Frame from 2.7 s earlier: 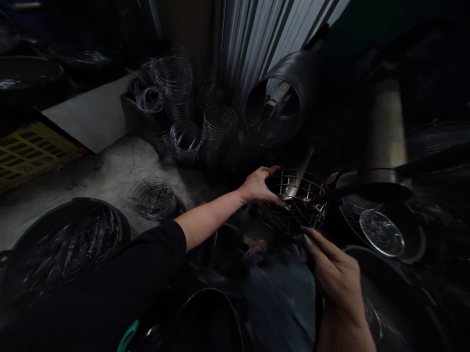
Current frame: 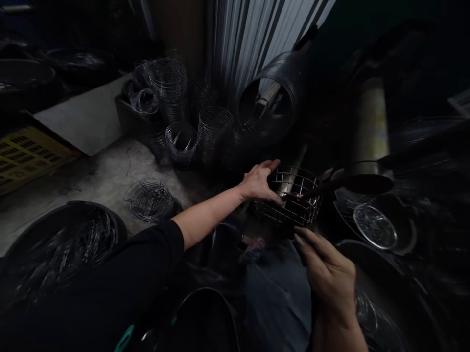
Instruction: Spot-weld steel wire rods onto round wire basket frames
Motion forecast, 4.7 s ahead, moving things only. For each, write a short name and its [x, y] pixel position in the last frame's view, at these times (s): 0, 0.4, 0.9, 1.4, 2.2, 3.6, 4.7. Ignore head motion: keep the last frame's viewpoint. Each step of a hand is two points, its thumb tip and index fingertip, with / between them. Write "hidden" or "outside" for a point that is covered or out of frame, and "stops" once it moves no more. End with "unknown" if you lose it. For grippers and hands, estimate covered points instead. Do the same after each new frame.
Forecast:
round wire basket frame: [289, 198] [280, 213] [269, 231] [290, 215] [286, 203] [282, 229] [290, 206]
left hand: [279, 207]/[277, 161] [256, 217]/[257, 179] [259, 244]/[266, 198] [275, 226]/[281, 183] [278, 208]/[283, 172] [268, 241]/[276, 194] [282, 211]/[283, 173]
right hand: [293, 245]/[293, 229] [271, 268]/[264, 254] [269, 251]/[263, 237] [290, 229]/[280, 222] [302, 212]/[300, 202] [281, 243]/[272, 233] [293, 211]/[289, 204]

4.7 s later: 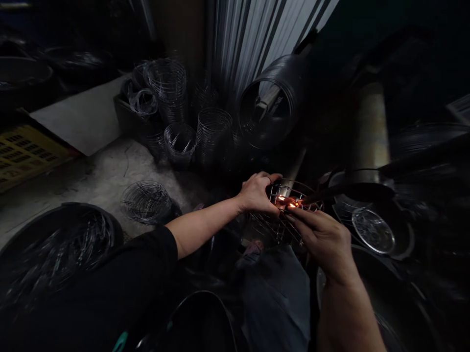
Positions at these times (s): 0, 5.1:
round wire basket frame: [289, 210] [255, 313]
left hand: [281, 215]/[282, 176] [226, 266]/[232, 250]

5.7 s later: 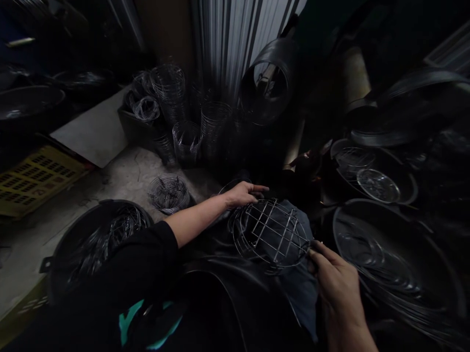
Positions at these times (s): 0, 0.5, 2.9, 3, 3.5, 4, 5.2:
steel wire ring: hidden hidden [256, 184] [283, 208] [265, 239] [281, 229] hidden
left hand: [256, 203]/[269, 189] [256, 206]/[269, 187] [230, 165]/[232, 144] [251, 182]/[256, 163] [261, 204]/[271, 183] [260, 202]/[267, 179] [255, 201]/[254, 187]

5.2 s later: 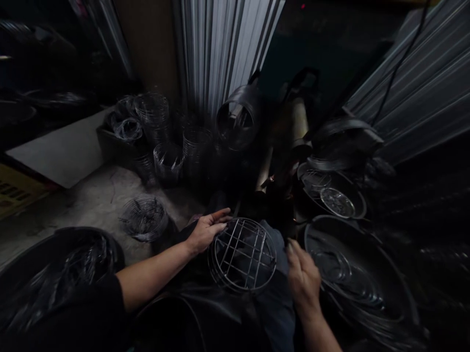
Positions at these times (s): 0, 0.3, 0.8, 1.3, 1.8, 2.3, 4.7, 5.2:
round wire basket frame: [242, 254] [246, 251] [247, 251] [249, 256] [251, 257] [250, 254] [253, 249] [253, 251]
steel wire ring: hidden hidden hidden [255, 270] [254, 254] [253, 251] hidden hidden
left hand: [229, 224]/[230, 210] [232, 220]/[230, 207] [229, 223]/[229, 213] [232, 221]/[234, 214] [235, 228]/[240, 211] [228, 232]/[242, 214] [249, 251]/[253, 218] [249, 254]/[252, 218]
right hand: [289, 244]/[288, 236] [339, 143]/[343, 138] unknown

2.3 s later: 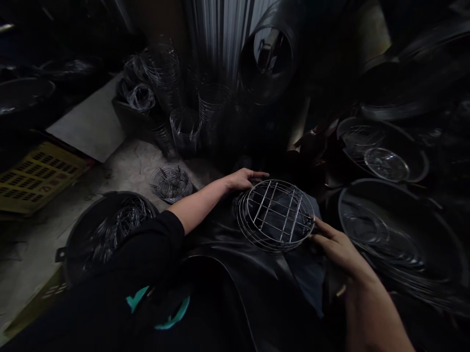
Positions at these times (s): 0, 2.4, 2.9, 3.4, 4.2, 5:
round wire basket frame: [278, 213] [282, 209] [282, 210] [277, 213] [286, 180] [296, 166]
small bent wire rod piece: hidden [357, 339] [358, 326] [359, 328] [279, 191] [287, 178]
left hand: [254, 193]/[268, 176] [278, 209]/[281, 179] [278, 211]/[280, 179] [269, 213]/[273, 182] [276, 195]/[278, 154] [291, 181]/[290, 143]
right hand: [309, 234]/[305, 215] [383, 298]/[377, 296] [367, 309]/[364, 311] [368, 312]/[361, 308] [292, 195]/[284, 199] [300, 178]/[290, 176]

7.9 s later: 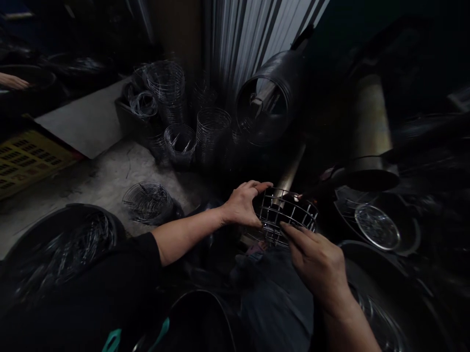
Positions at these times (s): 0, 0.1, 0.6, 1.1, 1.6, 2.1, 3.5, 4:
round wire basket frame: [286, 217] [287, 214] [289, 207] [286, 197] [273, 216] [269, 233] [285, 199] [264, 228]
left hand: [267, 227]/[275, 186] [269, 225]/[275, 183] [271, 214]/[277, 175] [272, 201]/[275, 161] [251, 224]/[252, 184] [258, 246]/[263, 197] [280, 205]/[271, 161] [243, 234]/[253, 190]
right hand: [290, 233]/[281, 224] [291, 230]/[282, 221] [293, 215]/[286, 208] [297, 232]/[295, 219] [260, 268]/[250, 255] [271, 251]/[264, 238] [295, 233]/[296, 216] [250, 278]/[245, 253]

